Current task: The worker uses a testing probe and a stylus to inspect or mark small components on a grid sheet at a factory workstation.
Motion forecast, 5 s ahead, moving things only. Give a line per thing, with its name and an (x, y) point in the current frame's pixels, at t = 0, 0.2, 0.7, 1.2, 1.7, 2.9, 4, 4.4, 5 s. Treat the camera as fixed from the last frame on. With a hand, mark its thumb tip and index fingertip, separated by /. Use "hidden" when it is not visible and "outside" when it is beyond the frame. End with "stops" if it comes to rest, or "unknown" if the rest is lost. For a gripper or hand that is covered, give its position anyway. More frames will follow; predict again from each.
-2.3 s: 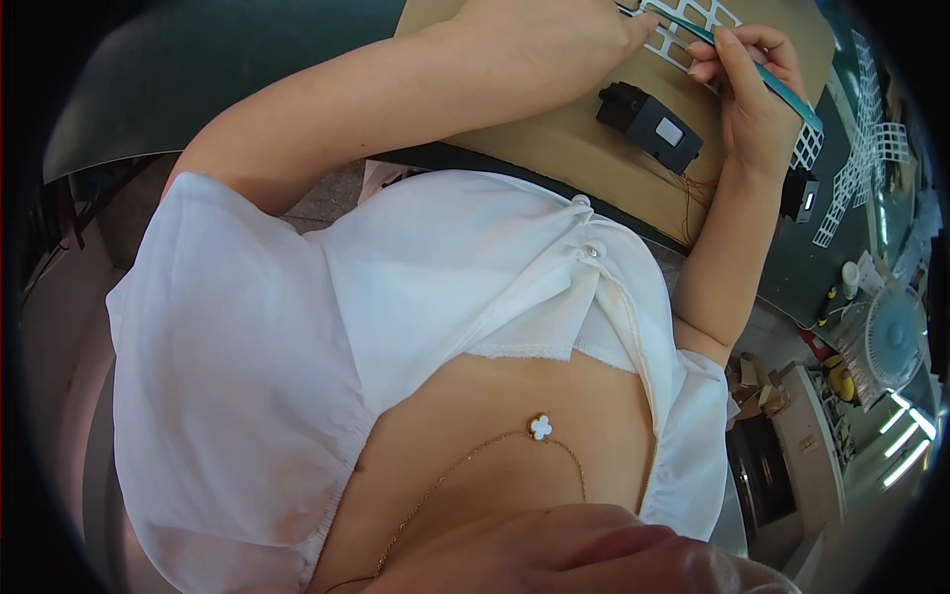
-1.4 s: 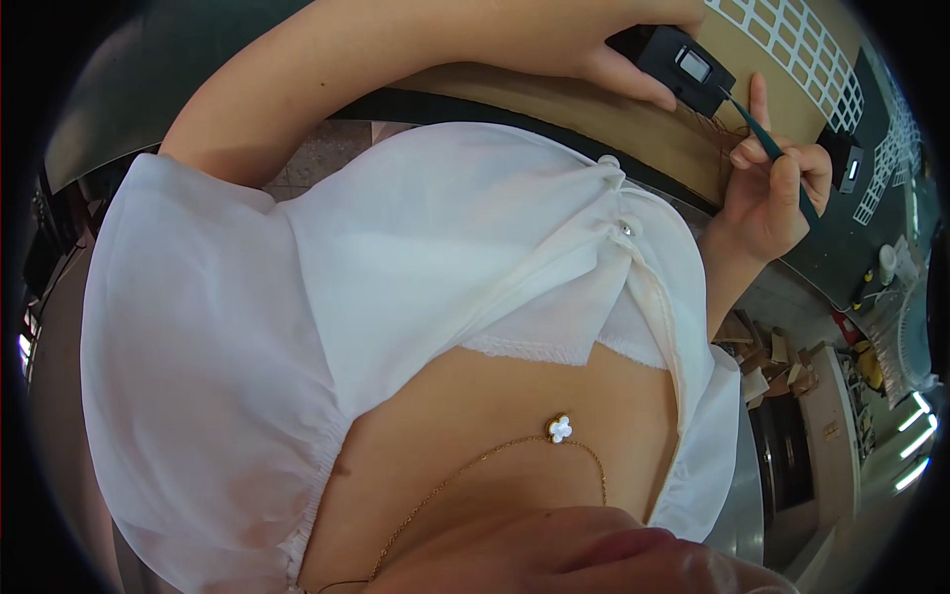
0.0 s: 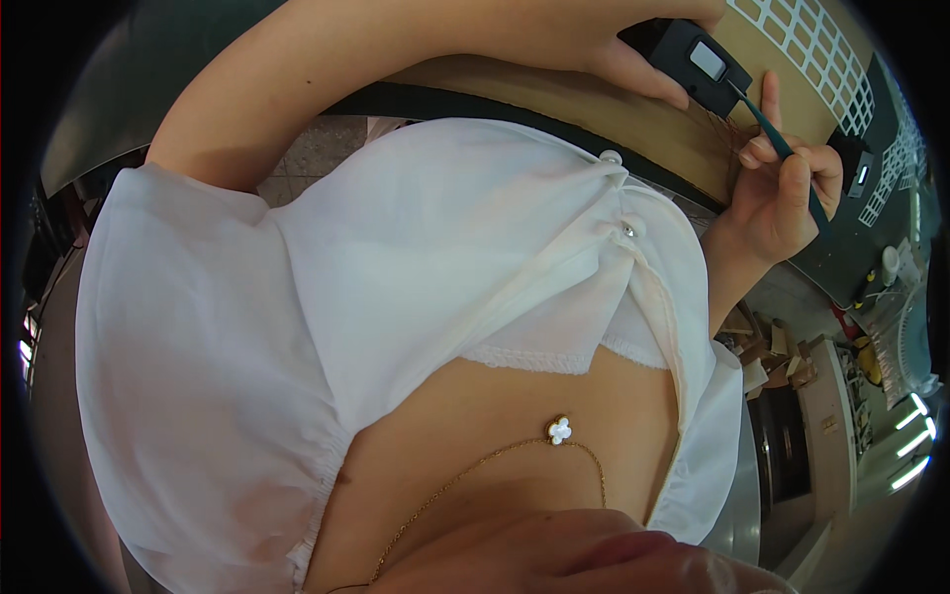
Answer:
teal tweezers: (782, 150) (780, 148) (777, 155) (846, 194) (795, 200) (787, 10) (794, 17) (796, 19) (812, 165)
black wired module with white label: (702, 65) (699, 65) (709, 105) (695, 69) (775, 103) (863, 172) stops
black wired module with white label: hidden hidden hidden hidden (657, 62) (703, 100) (703, 100) (703, 100) (701, 80)
thin black rectangular gasket: hidden hidden hidden hidden hidden outside hidden hidden (745, 71)
left hand: (698, 104)/(685, 52) (676, 105)/(667, 49) (656, 133)/(719, 80) (645, 99)/(703, 50) (643, 96)/(666, 43) (690, 97)/(714, 27) (678, 97)/(704, 50) (683, 101)/(713, 46) (676, 104)/(677, 46)
right hand: (792, 155)/(799, 161) (796, 153)/(793, 160) (784, 158)/(788, 164) (748, 169)/(773, 146) (776, 138)/(828, 131) outside outside outside (851, 192)/(851, 183)

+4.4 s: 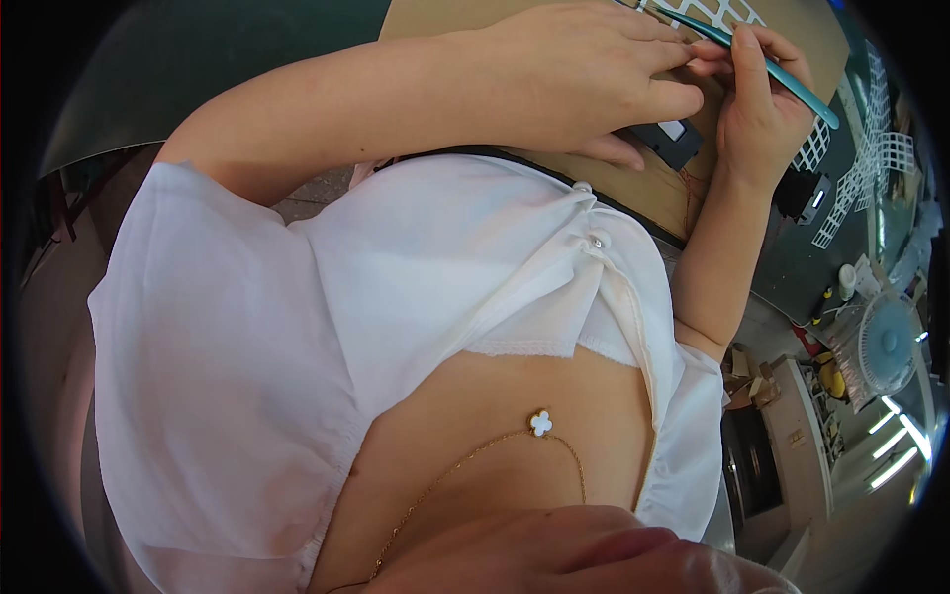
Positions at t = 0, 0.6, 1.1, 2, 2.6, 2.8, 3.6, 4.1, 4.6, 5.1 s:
teal tweezers: (757, 61) (763, 188) (735, 180) (738, 180) (735, 179) (734, 178) (732, 177) (755, 192) (759, 189) (680, 132)
black wired module with white label: (669, 135) (666, 119) (656, 115) (660, 114) (660, 115) (654, 112) (659, 131) (644, 114) (658, 118) (626, 97)
thin black rectangular gasket: hidden (705, 111) (664, 114) (666, 109) (663, 109) (662, 109) hidden hidden hidden hidden
left hand: (649, 137)/(679, 90) (643, 140)/(647, 89) (636, 155)/(632, 106) (644, 151)/(637, 104) (637, 114)/(645, 83) (622, 128)/(627, 85) (604, 150)/(618, 106) (616, 139)/(639, 108) (616, 124)/(646, 104) (588, 98)/(645, 73)
right hand: (742, 40)/(740, 25) (799, 209)/(799, 200) (762, 191)/(754, 178) (763, 190)/(758, 176) unknown

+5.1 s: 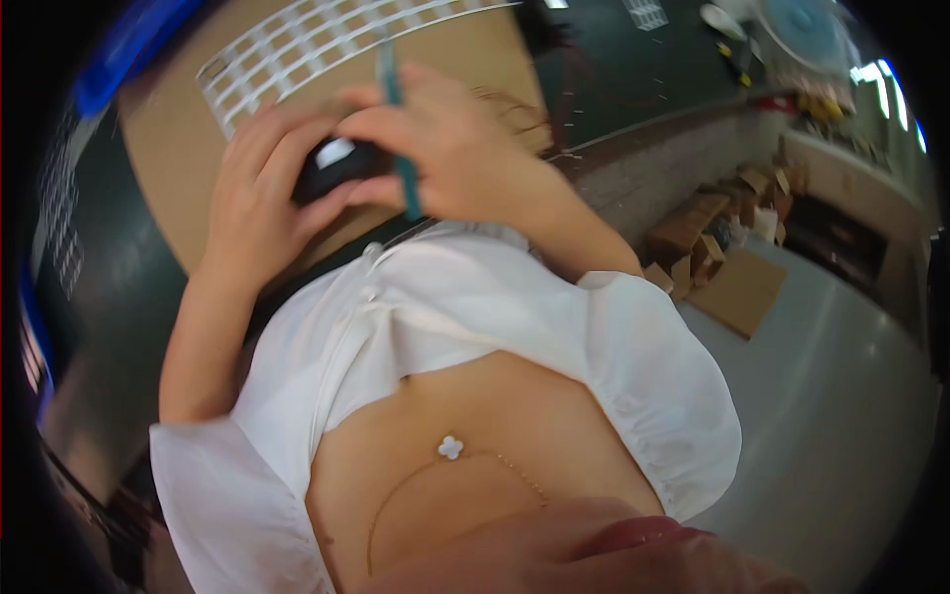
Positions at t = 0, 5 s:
teal tweezers: (398, 126) outside
right hand: (366, 176)/(355, 130) outside

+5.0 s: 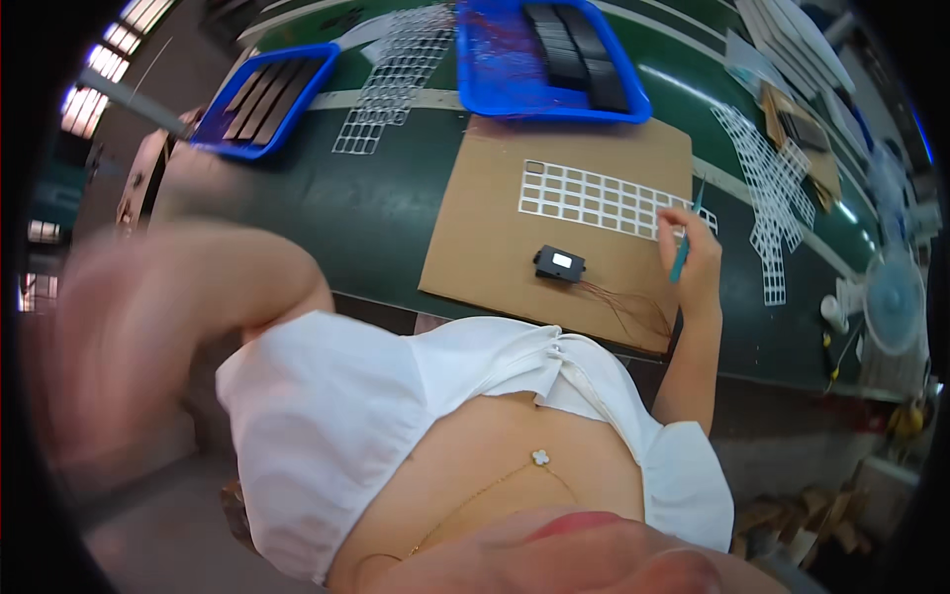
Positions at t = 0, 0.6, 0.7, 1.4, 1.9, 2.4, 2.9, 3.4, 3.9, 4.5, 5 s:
teal tweezers: (684, 245) (699, 285) (693, 284) (714, 293) (705, 310) (697, 203) (695, 226) (684, 226) (672, 235) (656, 247) (638, 246)
grid sheet full of black gaskets: hidden hidden hidden hidden (581, 144) (662, 162) (598, 173) (572, 210) (578, 225) (553, 212) (556, 220)
left hand: (147, 315)/(68, 328) (361, 126)/(343, 128) (347, 112)/(334, 109) unknown
right hand: (665, 222)/(667, 207) (682, 264)/(680, 253) (676, 262)/(674, 252) (699, 269)/(707, 258) (690, 278)/(708, 264) (656, 194)/(697, 174) (684, 216)/(684, 209) (673, 231)/(675, 223) (735, 269)/(744, 248) (638, 237)/(642, 234) (612, 237)/(618, 234)

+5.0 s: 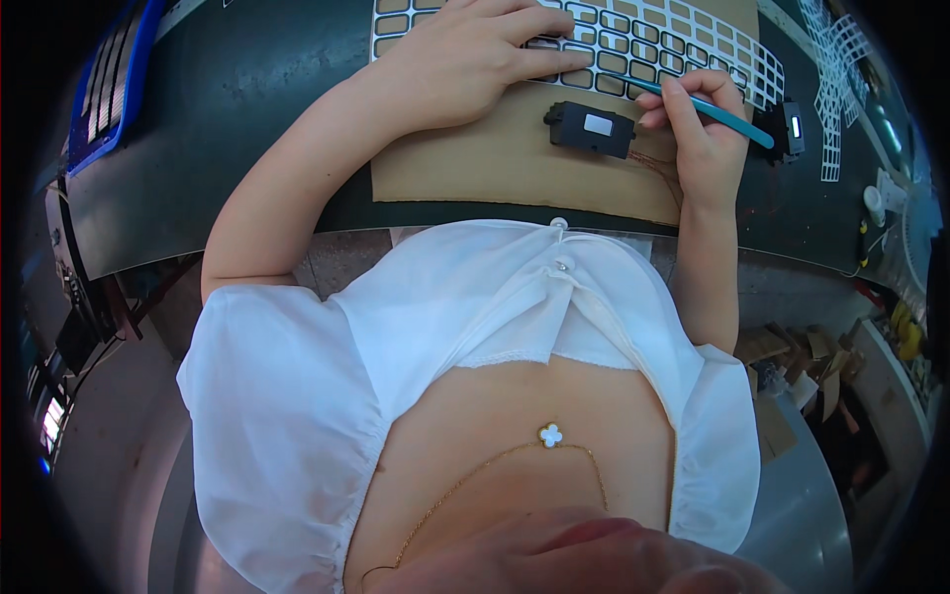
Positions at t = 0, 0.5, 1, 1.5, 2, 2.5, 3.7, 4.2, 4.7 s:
teal tweezers: (705, 107) (704, 108) (700, 109) (699, 115) (697, 109) (728, 140) (695, 156) stops
thin black rectangular gasket: (610, 85) (610, 85) (610, 85) (610, 85) (610, 81) (616, 87) (598, 125) stops
right hand: (666, 85)/(674, 81) (670, 81)/(671, 79) (661, 85)/(666, 80) (663, 90)/(667, 81) (663, 87)/(669, 76) (718, 132)/(725, 121) (697, 153)/(702, 143) stops

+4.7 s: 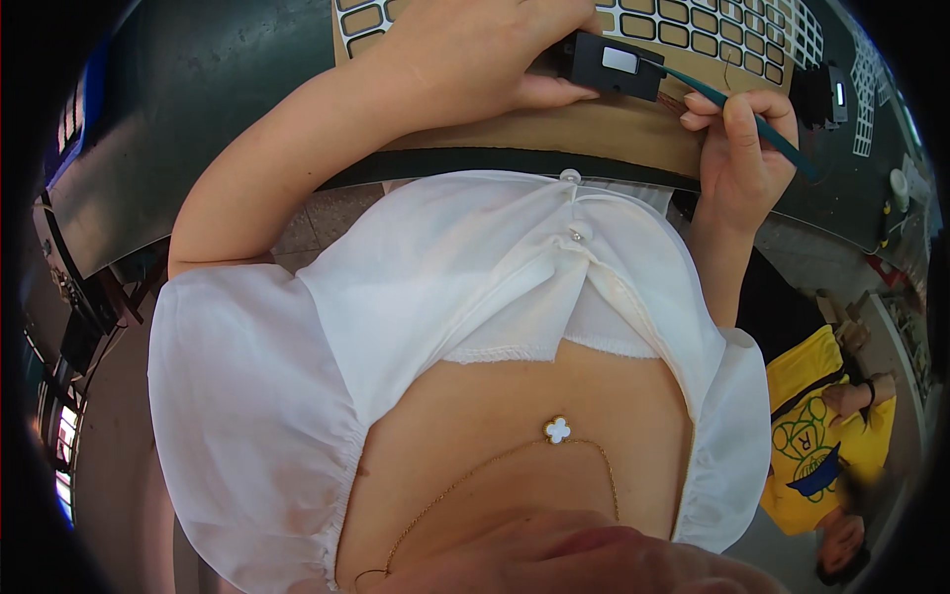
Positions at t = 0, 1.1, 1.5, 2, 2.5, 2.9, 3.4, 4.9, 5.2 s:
teal tweezers: (738, 110) (735, 104) (744, 113) (787, 130) (669, 90) (657, 69) (656, 83) (854, 273) (859, 218)
black wired module with white label: (617, 65) (617, 67) (622, 67) (628, 61) (600, 53) (587, 48) (592, 51) (884, 235) (870, 177)
left hand: (582, 83)/(570, 47) (598, 86)/(620, 41) (590, 86)/(635, 71) (606, 74)/(661, 40) (543, 69)/(583, 20) (541, 52)/(578, 14) (553, 63)/(587, 21) (533, 60)/(557, 20) (533, 63)/(556, 22)
right hand: (736, 106)/(744, 97) (739, 102)/(737, 93) (752, 107)/(748, 102) (795, 134)/(781, 104) (609, 90)/(648, 51) (592, 86)/(632, 63) (599, 82)/(641, 57) (866, 235)/(884, 247) (859, 186)/(877, 198)

